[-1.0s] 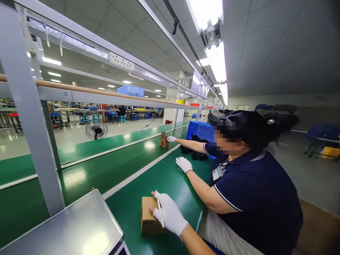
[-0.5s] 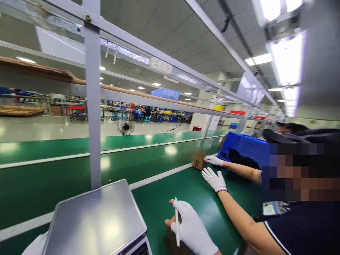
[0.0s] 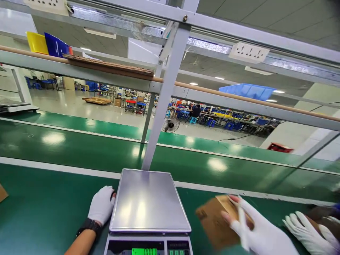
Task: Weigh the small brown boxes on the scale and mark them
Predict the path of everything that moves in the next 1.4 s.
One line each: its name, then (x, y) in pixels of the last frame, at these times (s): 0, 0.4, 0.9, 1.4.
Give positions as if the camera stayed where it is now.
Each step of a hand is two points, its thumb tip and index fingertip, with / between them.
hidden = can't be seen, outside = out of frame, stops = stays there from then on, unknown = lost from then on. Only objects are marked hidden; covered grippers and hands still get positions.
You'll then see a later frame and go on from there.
white marker pen: (204, 205) (184, 175) outside (222, 194)
small brown cardboard box: (180, 209) (159, 192) stops
left hand: (112, 195)/(114, 191) (111, 192)/(112, 195) (113, 189)/(113, 193) (141, 183)/(130, 167)

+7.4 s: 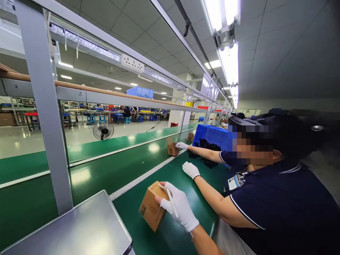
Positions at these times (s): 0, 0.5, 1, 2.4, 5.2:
white marker pen: (171, 200) (132, 213) (146, 213) (83, 199) (106, 216)
small brown cardboard box: (154, 206) (70, 242) (70, 242) outside hidden
right hand: (157, 196)/(158, 186) (115, 203)/(113, 198) (136, 220)/(137, 234) (60, 220)/(70, 236) (103, 211)/(103, 191)

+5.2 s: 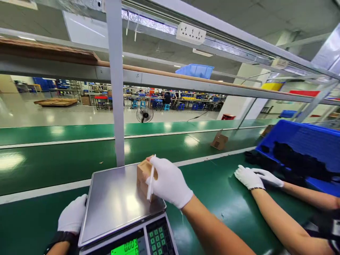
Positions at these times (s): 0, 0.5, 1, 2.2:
white marker pen: (151, 178) (197, 210) hidden (146, 155)
small brown cardboard box: (148, 180) (138, 185) (138, 185) (139, 182)
right hand: (150, 174)/(150, 160) (181, 192)/(177, 194) unknown

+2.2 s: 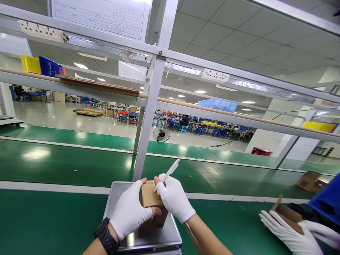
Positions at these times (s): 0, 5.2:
white marker pen: (167, 174) outside
right hand: (156, 176)/(158, 190) outside/(249, 253)

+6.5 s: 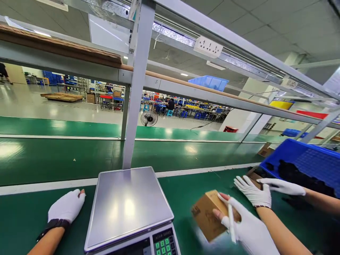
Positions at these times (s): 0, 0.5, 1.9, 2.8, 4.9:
white marker pen: (231, 220) (182, 186) (169, 166) (163, 165) (205, 218)
small brown cardboard box: (211, 215) (147, 192) (146, 189) (146, 190) hidden
left hand: (84, 189)/(80, 201) (83, 188)/(79, 201) (151, 201)/(137, 169) (150, 202)/(137, 170) unknown
right hand: (215, 210)/(217, 197) (171, 180)/(169, 175) (154, 170)/(157, 184) (151, 168)/(153, 181) (199, 216)/(198, 195)

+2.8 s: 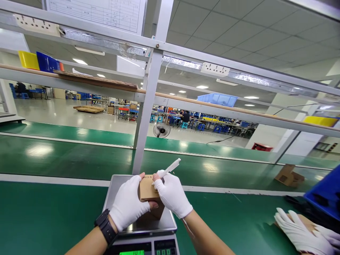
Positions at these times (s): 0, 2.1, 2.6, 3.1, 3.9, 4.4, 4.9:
white marker pen: (166, 171) (212, 238) (173, 193) (183, 195) (198, 196) (156, 167) (154, 167)
small brown cardboard box: hidden (201, 230) (164, 189) (135, 196) (135, 196) (141, 194) (142, 194)
right hand: (155, 173)/(157, 186) (205, 234)/(206, 212) (169, 193)/(171, 176) (187, 213)/(185, 212) (187, 193)/(185, 207) (143, 171)/(145, 183) (143, 170)/(143, 182)

